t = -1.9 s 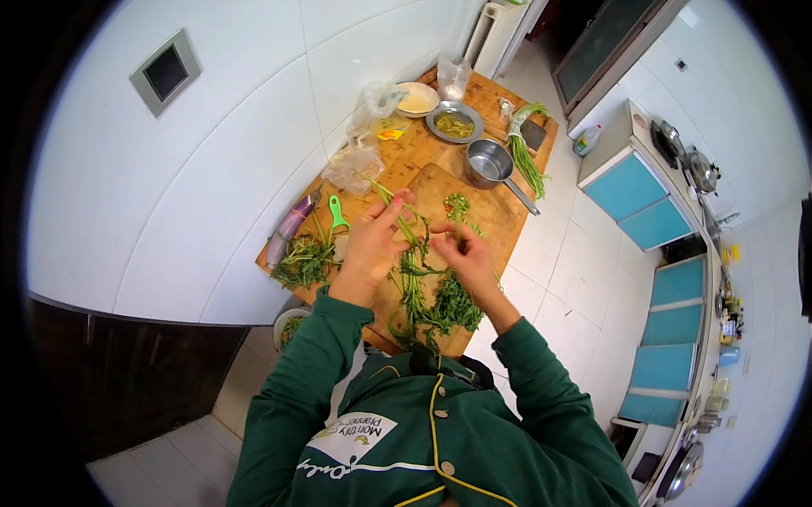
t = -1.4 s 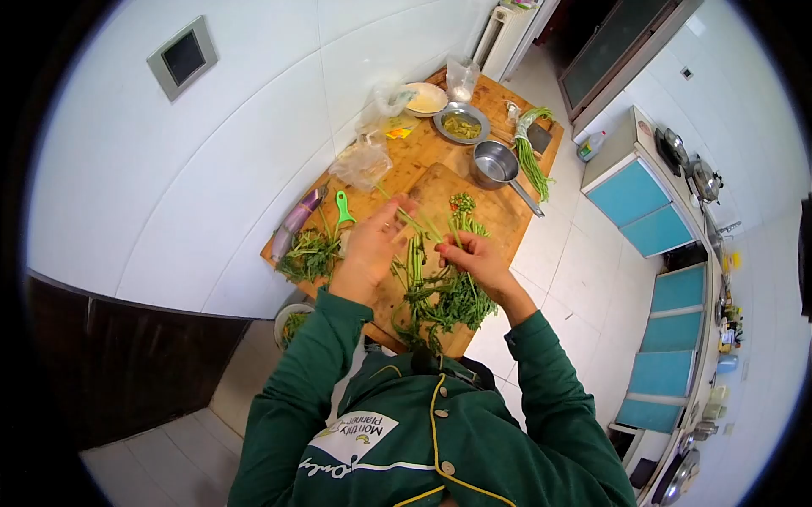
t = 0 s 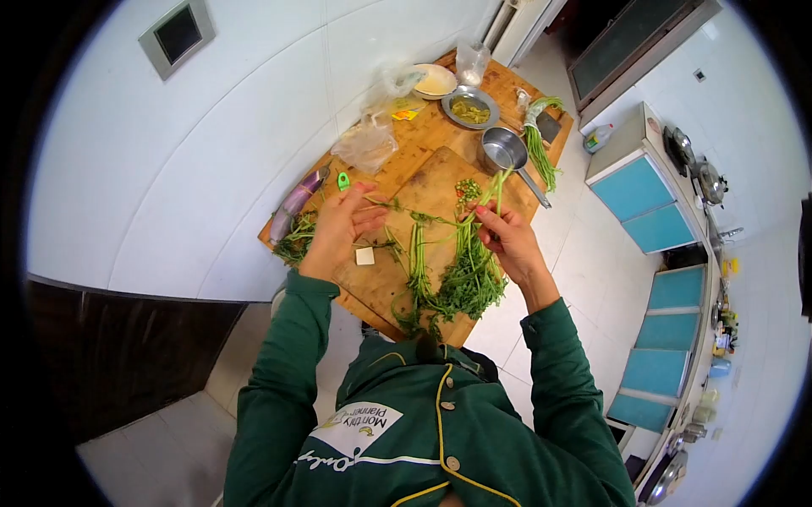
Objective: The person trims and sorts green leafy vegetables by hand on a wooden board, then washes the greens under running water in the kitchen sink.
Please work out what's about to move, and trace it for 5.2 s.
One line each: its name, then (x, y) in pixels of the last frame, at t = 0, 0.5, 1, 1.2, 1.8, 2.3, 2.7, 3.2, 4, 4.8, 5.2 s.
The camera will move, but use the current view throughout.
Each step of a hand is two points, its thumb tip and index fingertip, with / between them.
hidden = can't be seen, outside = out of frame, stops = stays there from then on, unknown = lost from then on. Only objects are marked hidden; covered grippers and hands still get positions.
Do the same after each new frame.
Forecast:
long leafy green stalk: (490, 228) (489, 222) (476, 223) (475, 225) (469, 225) (467, 221) (464, 219) (471, 226) (474, 229) (490, 242) (490, 240)
thin green stalk: (482, 203) (485, 193) (470, 194) (463, 199) (458, 194) (341, 203) hidden hidden hidden hidden hidden
left hand: (360, 186)/(375, 189) (322, 211)/(311, 216) (444, 222)/(448, 230) (439, 223)/(445, 233) (437, 224)/(441, 240) (355, 214)/(352, 208) (422, 219)/(447, 243) (440, 244)/(444, 249) (430, 242)/(433, 252) (419, 252)/(426, 259) (413, 264)/(412, 260)
right hand: (481, 208)/(469, 209) (478, 201)/(477, 208) (454, 208)/(462, 216) (456, 210)/(459, 213) (452, 207)/(455, 207) (483, 188)/(462, 184) (504, 173)/(493, 166) (515, 176)/(503, 167) (519, 171)/(502, 157) (554, 186)/(545, 175) (562, 197)/(552, 184)

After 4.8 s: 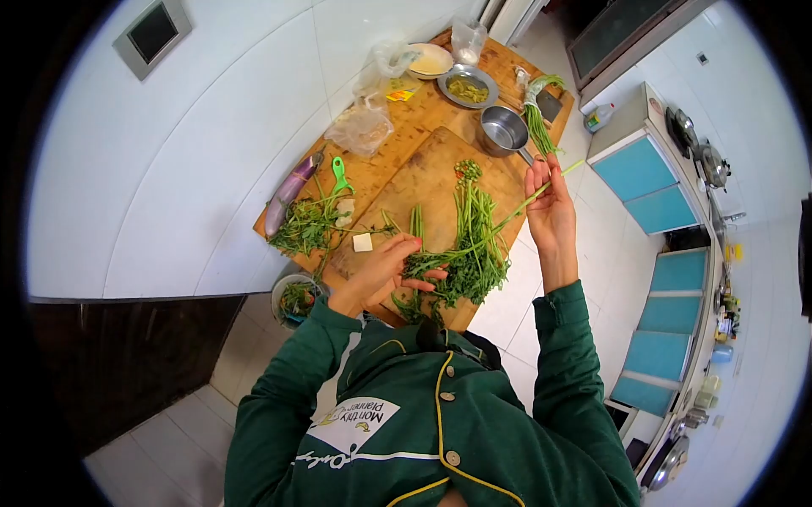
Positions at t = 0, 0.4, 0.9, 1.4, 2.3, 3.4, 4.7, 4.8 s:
long leafy green stalk: (492, 228) (493, 226) (530, 249) hidden hidden hidden hidden hidden
branched leafy green stalk: (420, 234) (420, 234) (420, 234) (420, 243) (452, 227) (488, 215) (470, 210) (471, 209)
left hand: (418, 240)/(425, 247) (411, 252)/(410, 248) (323, 220)/(316, 215) (303, 220)/(299, 217) (445, 234)/(449, 224) (450, 227)/(464, 219) (398, 216)/(401, 211) (427, 231)/(432, 232)
right hand: (559, 169)/(550, 156) (567, 179)/(556, 166) (540, 200)/(529, 198) (418, 252)/(429, 245) (453, 234)/(446, 232) (495, 202)/(485, 194) (490, 193)/(480, 186) (489, 191)/(479, 184)

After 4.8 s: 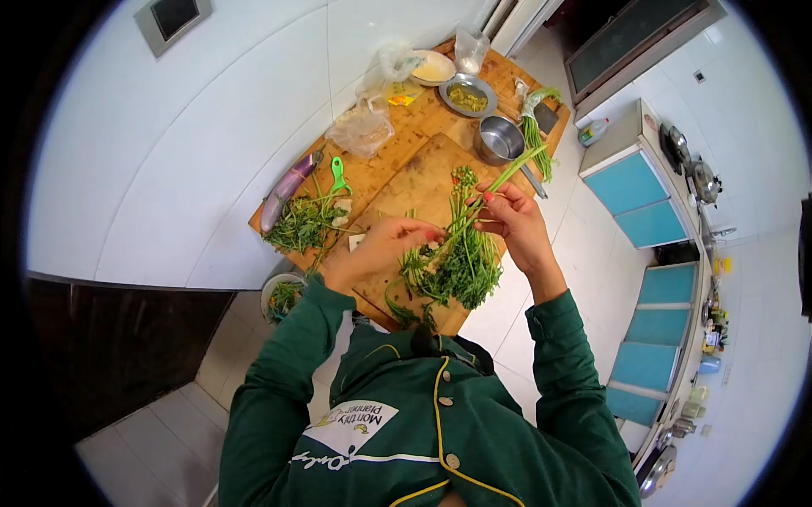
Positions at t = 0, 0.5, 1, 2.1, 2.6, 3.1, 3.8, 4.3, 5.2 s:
branched leafy green stalk: (477, 207) (492, 204) (462, 208) (505, 219) (466, 235) hidden hidden hidden hidden
bunch of thick leafy green stalks: (411, 241) (411, 241) (411, 241) (411, 241) (411, 241) (411, 241) (411, 238) (431, 251) (502, 223)
left hand: (428, 230)/(432, 232) (368, 215)/(365, 211) (404, 207)/(429, 227) (400, 280)/(408, 264) (357, 256)/(352, 246) (355, 227)/(355, 218) (331, 264)/(331, 258) (407, 251)/(410, 249) (460, 251)/(465, 234)
right hand: (491, 193)/(480, 187) (505, 189)/(495, 183) (484, 190)/(470, 185) (515, 206)/(508, 204) (472, 239)/(481, 227) (444, 285)/(445, 276) (406, 251)/(421, 242) (423, 256)/(423, 257) (509, 214)/(501, 210)

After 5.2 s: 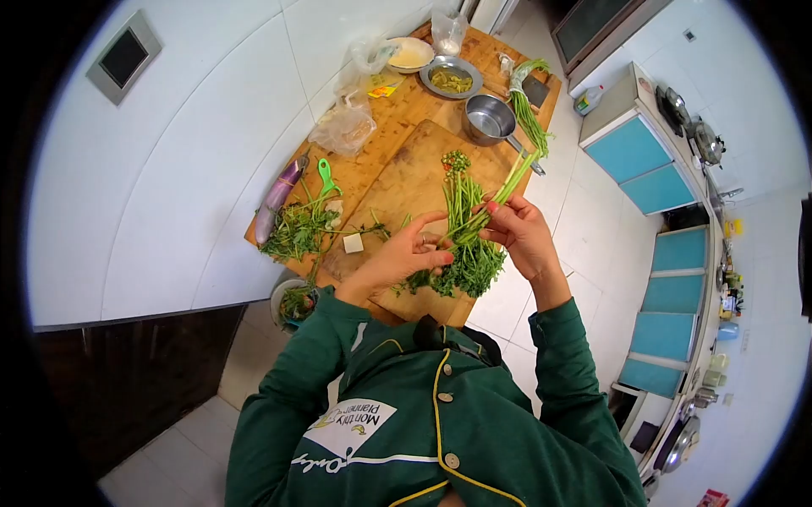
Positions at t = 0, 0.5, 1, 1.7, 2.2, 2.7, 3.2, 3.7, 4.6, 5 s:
bunch of thick leafy green stalks: (482, 215) (477, 216) (476, 213) (478, 194) (448, 197) (447, 196) (438, 191) (456, 190) (476, 192) (480, 192)
left hand: (446, 247)/(452, 226) (453, 243)/(452, 221) (442, 241)/(441, 235) (312, 193)/(310, 187) (424, 218)/(427, 223) (312, 199)/(302, 189) (392, 199)/(424, 227) (392, 206)/(427, 239) (408, 252)/(430, 247) (407, 250)/(432, 243)
right hand: (495, 202)/(487, 197) (482, 204)/(477, 201) (471, 214)/(467, 208) (481, 188)/(475, 181) (446, 197)/(441, 192) (459, 183)/(448, 175) (458, 170)/(449, 168) (493, 154)/(489, 154) (519, 150)/(512, 149) (525, 148)/(521, 148)

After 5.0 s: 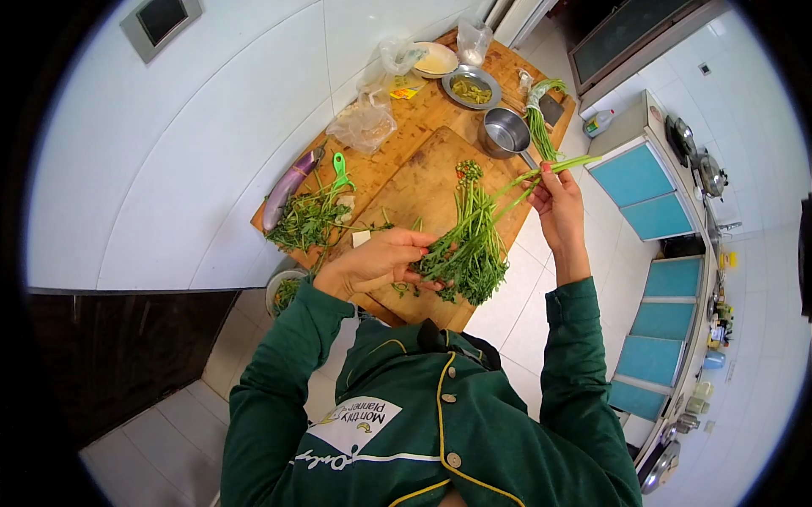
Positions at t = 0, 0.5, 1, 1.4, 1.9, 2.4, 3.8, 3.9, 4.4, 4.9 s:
bunch of thick leafy green stalks: (502, 203) (535, 174) (537, 170) (536, 171) (577, 188) (483, 246) hidden hidden hidden hidden
small bunch of slender green stalks: (402, 281) (402, 281) (402, 281) (402, 281) (402, 281) (402, 281) (419, 239) (425, 239) (435, 237) (455, 207)
left hand: (428, 251)/(451, 247) (428, 226)/(447, 224) (439, 186)/(464, 203) (454, 219)/(458, 220) (341, 214)/(339, 209) (295, 223)/(297, 209) (416, 228)/(415, 224) (423, 229)/(428, 232) (433, 245)/(438, 250) (456, 215)/(458, 213)
right hand: (547, 166)/(542, 165) (577, 146)/(569, 143) (602, 130)/(592, 130) (602, 139)/(594, 136) (603, 169)/(598, 167) (504, 226)/(505, 224) (419, 241)/(421, 239) (426, 237)/(426, 234) (485, 215)/(481, 216) (479, 208)/(483, 210)

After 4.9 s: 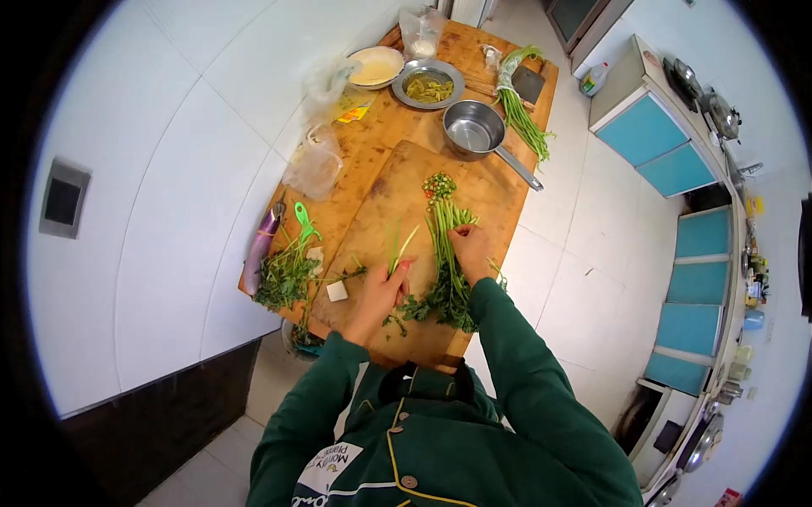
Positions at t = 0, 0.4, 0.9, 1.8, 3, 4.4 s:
small bunch of slender green stalks: (395, 266) (444, 251) (410, 257) (389, 330) (360, 358) (326, 394)
left hand: (407, 265)/(414, 257) (422, 264)/(433, 246) (410, 266)/(418, 272) (383, 294)/(403, 301) (386, 321)/(383, 320) (378, 339)/(393, 343)
right hand: (451, 232)/(457, 233) (446, 263)/(446, 255) (453, 251)/(455, 243) (444, 257)/(439, 253) (455, 251)/(449, 242) (459, 245)/(443, 231)

